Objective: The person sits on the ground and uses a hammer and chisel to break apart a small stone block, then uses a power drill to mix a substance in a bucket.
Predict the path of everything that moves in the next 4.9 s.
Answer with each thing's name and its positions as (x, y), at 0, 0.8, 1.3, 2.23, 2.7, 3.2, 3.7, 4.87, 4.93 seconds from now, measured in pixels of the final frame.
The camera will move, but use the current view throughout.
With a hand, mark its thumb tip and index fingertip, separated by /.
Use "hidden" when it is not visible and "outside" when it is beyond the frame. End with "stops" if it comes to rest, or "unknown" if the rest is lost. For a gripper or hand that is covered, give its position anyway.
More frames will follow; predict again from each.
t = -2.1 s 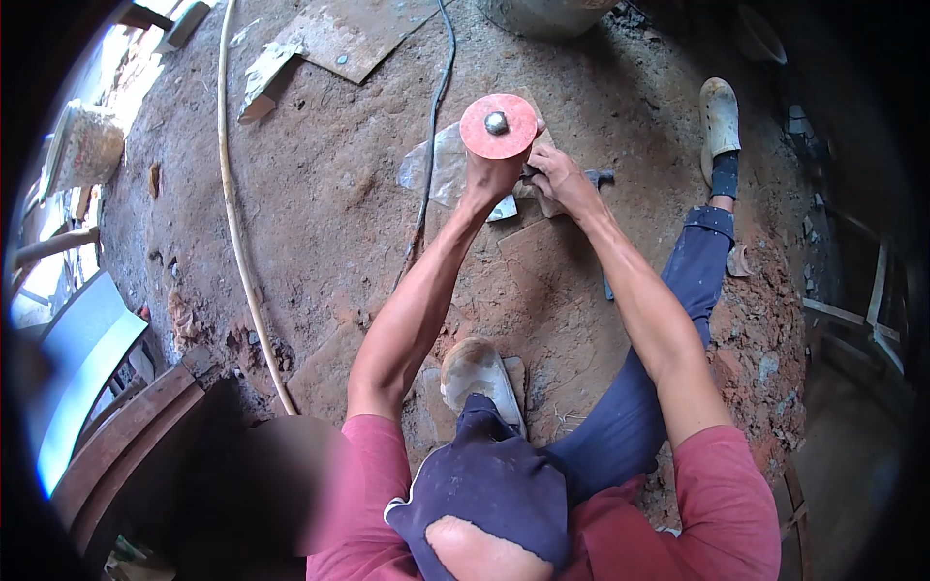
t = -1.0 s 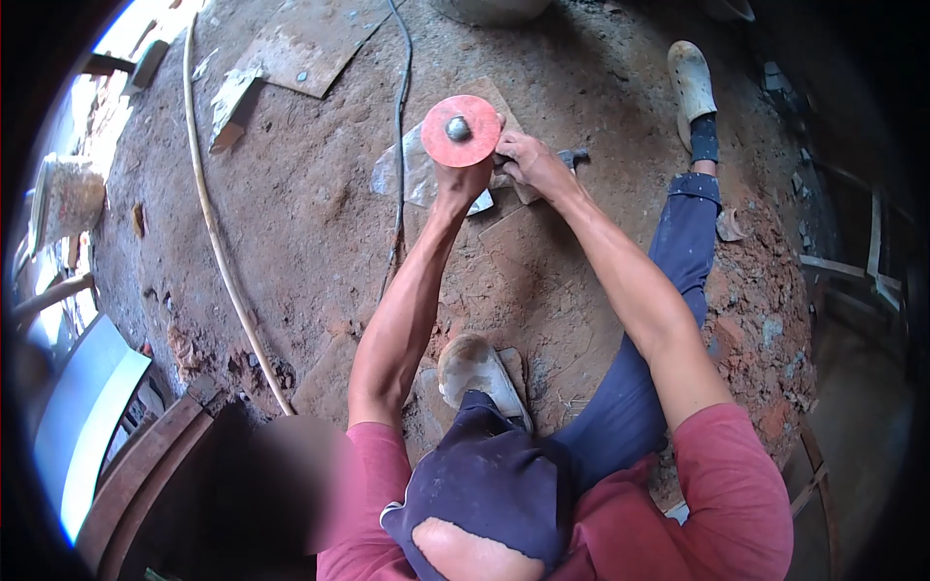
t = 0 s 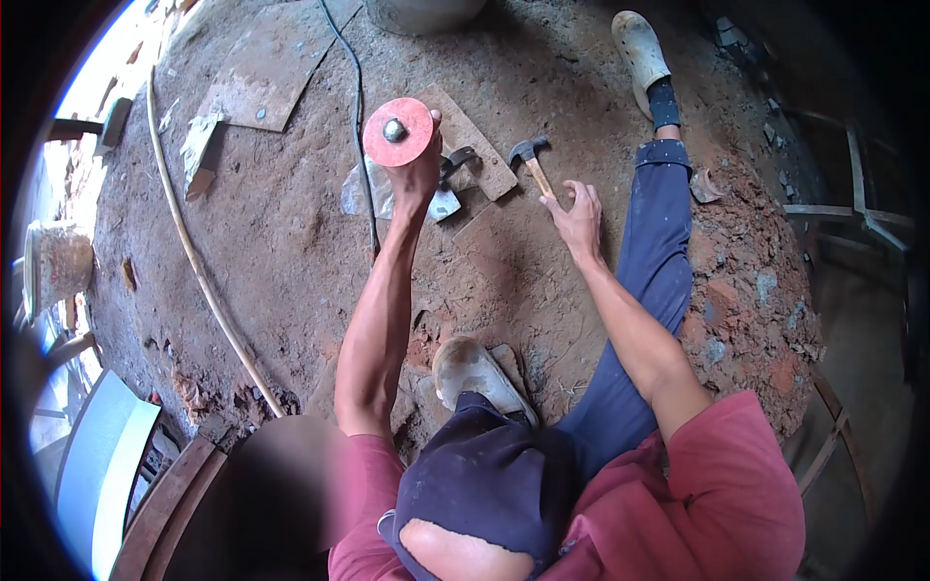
chisel with red hand guard: (400, 135) (415, 131) (423, 128) (428, 133) (433, 127) stops
claw hammer with wooden handle and blue grip: (545, 184) (542, 122) (465, 98) (449, 138) (362, 23) (444, 119) (435, 177) hidden hidden
left hand: (431, 111)/(428, 132) (442, 112)/(434, 130) (448, 116)/(438, 111) (443, 112)/(439, 103) (448, 122)/(445, 116) stops
right hand: (544, 195)/(566, 180) (565, 158)/(551, 157) (521, 147)/(501, 119) (499, 155)/(500, 154) (537, 102)/(514, 146) (490, 161)/(524, 187) (533, 168)/(554, 188) unknown

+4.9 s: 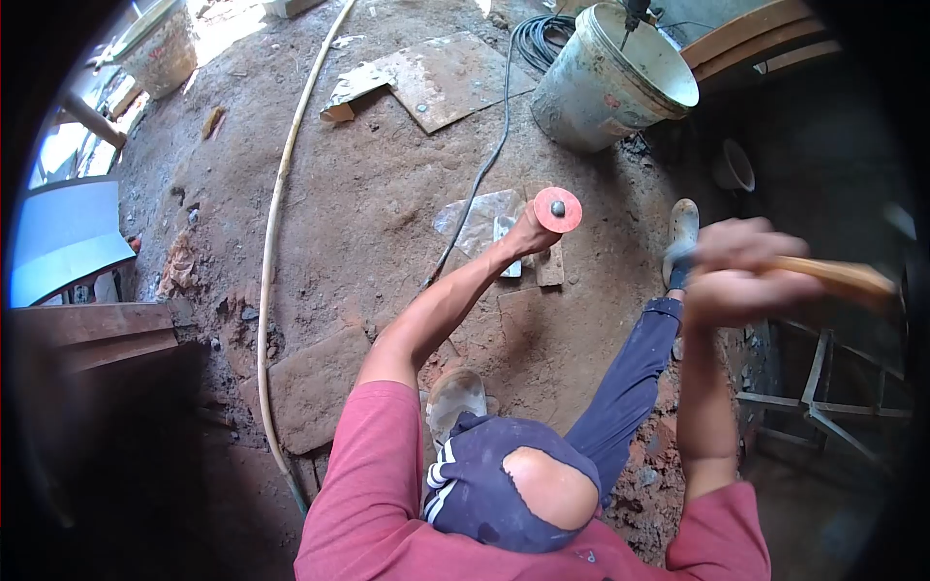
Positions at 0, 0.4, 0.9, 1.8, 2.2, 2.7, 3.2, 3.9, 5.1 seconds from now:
chisel with red hand guard: (557, 211) (557, 210) (555, 208) (553, 207) (555, 204) (477, 185) (489, 200) (513, 210) (475, 247)
claw hammer with wooden handle and blue grip: (817, 273) (798, 258) (593, 239) (597, 239) (618, 215) (658, 285) (626, 275) (688, 265) (637, 268)
dark hammer head without handle: hidden hidden hidden hidden hidden (534, 233) (536, 244) (558, 240) (558, 284)
left hand: (562, 214)/(566, 205) (564, 215)/(569, 207) (564, 210)/(570, 199) (566, 211)/(570, 203) (567, 209)/(568, 204) (487, 161)/(483, 167) (506, 181)/(499, 189) (544, 205)/(542, 214) (494, 256)/(472, 242)
right hand: (805, 267)/(753, 259) (706, 241)/(678, 262) (645, 246)/(640, 272) (657, 265)/(649, 279) (671, 259)/(654, 284) (656, 309)/(634, 330) (622, 305)/(604, 323) (641, 293)/(614, 307) (551, 289)/(569, 280)

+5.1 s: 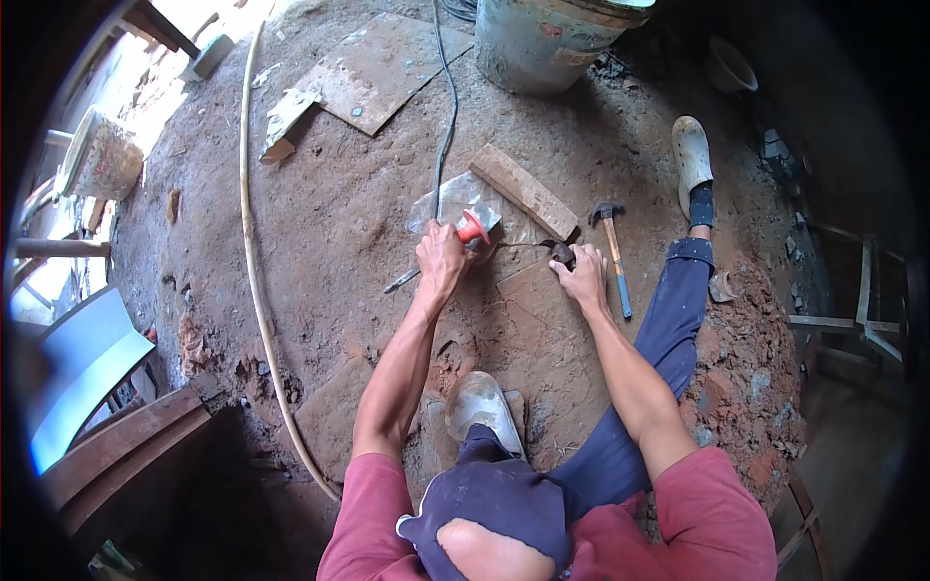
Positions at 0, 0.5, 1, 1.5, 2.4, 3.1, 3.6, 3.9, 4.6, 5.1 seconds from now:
chisel with red hand guard: (453, 241) (474, 233) (507, 210) (456, 241) (447, 255) (438, 245) (351, 177) (367, 112) stops
dark hammer head without handle: (559, 253) (549, 221) (552, 239) (529, 248) (526, 265) (553, 228) (657, 96) outside hidden hidden
left hand: (476, 245)/(450, 236) (489, 235)/(463, 224) (522, 209)/(510, 199) (513, 249)/(500, 223) (498, 266)/(491, 223) (470, 212)/(466, 222) (365, 162)/(358, 153) (383, 108)/(374, 98) (384, 106)/(373, 106) (382, 105)/(373, 107)
right hand: (552, 261)/(572, 244) (537, 229)/(557, 219) (538, 244)/(555, 236) (525, 258)/(547, 231) (536, 281)/(560, 250) (575, 224)/(561, 225) (676, 122)/(658, 105) outside (531, 37)/(517, 33) (544, 12)/(529, 7)

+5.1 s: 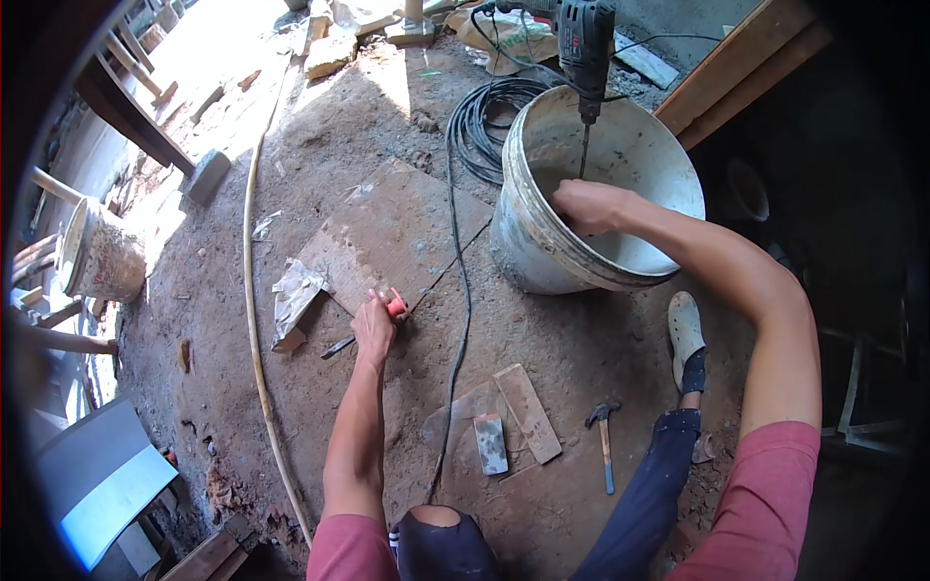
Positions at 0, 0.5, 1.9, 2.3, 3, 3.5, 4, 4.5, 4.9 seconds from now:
chisel with red hand guard: (382, 312) (376, 330) (468, 482) (478, 479) (463, 489) (519, 455) (547, 446) stops
dark hammer head without handle: hidden (732, 314) (514, 452) (515, 453) (515, 453) (515, 453) hidden hidden hidden
left hand: (394, 305)/(384, 304) (386, 327)/(376, 311) (492, 481)/(479, 474) (500, 474)/(483, 464) (481, 476)/(475, 470) (553, 466)/(541, 449) (555, 454)/(558, 444) stops
right hand: (575, 226)/(559, 212) (729, 303)/(720, 264) (531, 449)/(535, 419) (533, 448)/(552, 416) (537, 449)/(556, 425) (582, 464)/(593, 451) (603, 461)/(613, 452) (599, 457)/(610, 451) (596, 450)/(607, 445)

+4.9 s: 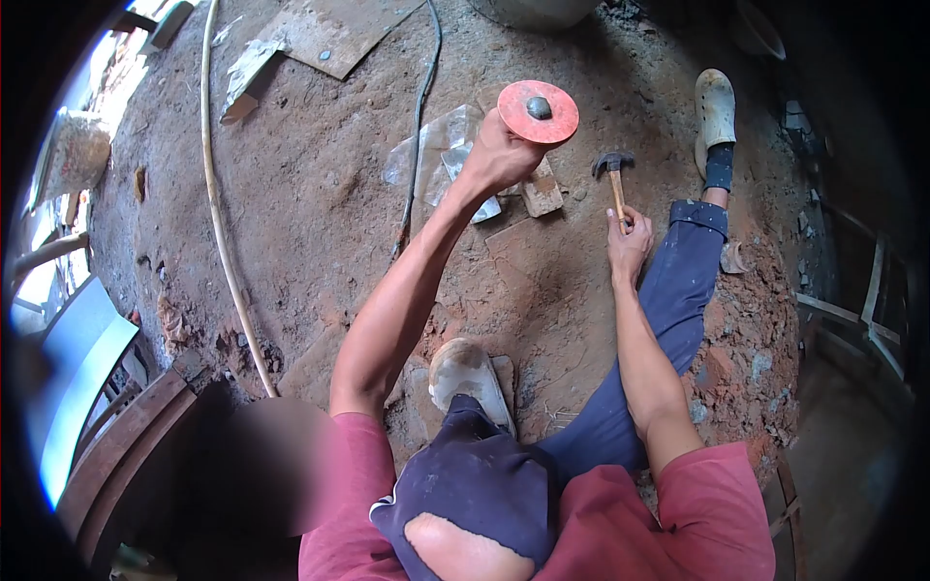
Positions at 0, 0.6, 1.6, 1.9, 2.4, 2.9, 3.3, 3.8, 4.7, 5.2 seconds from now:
chisel with red hand guard: (536, 115) (542, 119) (550, 124) (545, 130) (546, 137) (547, 138) (545, 133) (548, 135) (553, 131) (557, 133)
claw hammer with wooden handle and blue grip: (619, 198) (618, 196) (670, 195) (607, 207) (685, 183) (887, 262) (856, 198) hidden hidden (762, 244)
left hand: (552, 125)/(553, 111) (558, 128)/(557, 119) (562, 133)/(560, 122) (566, 142)/(565, 126) (556, 148)/(560, 128) (555, 164)/(562, 135) (561, 153)/(561, 134) stops
right hand: (611, 208)/(624, 206) (614, 201)/(626, 204) (686, 194)/(653, 186) (648, 205)/(616, 202) (677, 195)/(639, 205) (868, 272)/(800, 219) (860, 219)/(781, 208) unknown

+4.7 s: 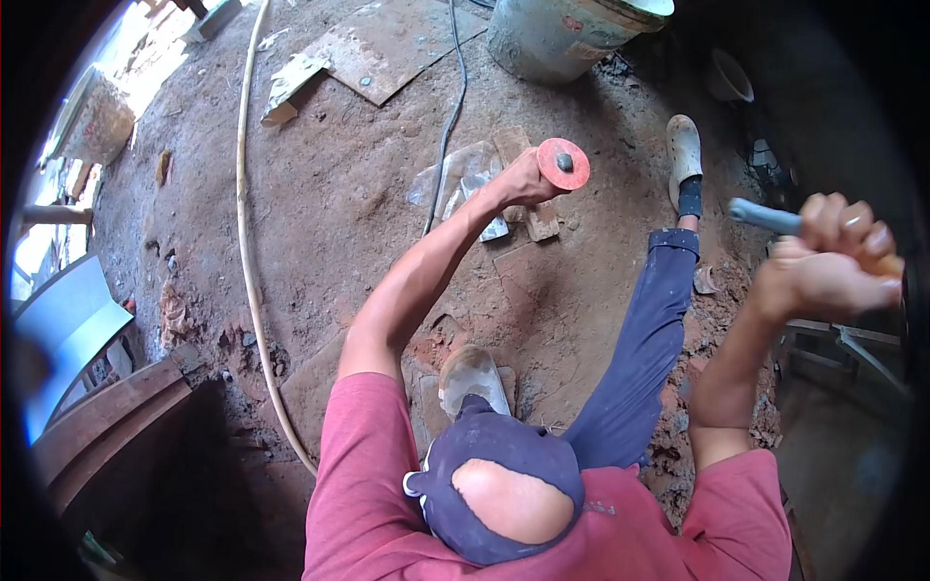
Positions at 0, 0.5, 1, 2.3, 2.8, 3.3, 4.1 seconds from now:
chisel with red hand guard: (562, 164) (564, 166) (565, 166) (563, 164) (561, 158) (448, 145) (438, 169)
claw hammer with wooden handle and blue grip: (857, 250) (712, 193) (622, 189) (640, 192) (699, 210) (654, 258) (612, 254)
dark hammer head without handle: hidden hidden hidden hidden hidden (524, 190) (508, 204)
left hand: (570, 177)/(570, 166) (569, 183)/(570, 168) (575, 178)/(575, 164) (573, 182)/(573, 167) (571, 168)/(573, 153) (439, 103)/(428, 124) (434, 134)/(436, 163)
right hand: (851, 210)/(798, 200) (782, 246)/(733, 238) (658, 189)/(647, 224) (659, 202)/(651, 238) (697, 213)/(677, 243) (663, 260)/(641, 284) (626, 260)/(603, 285)

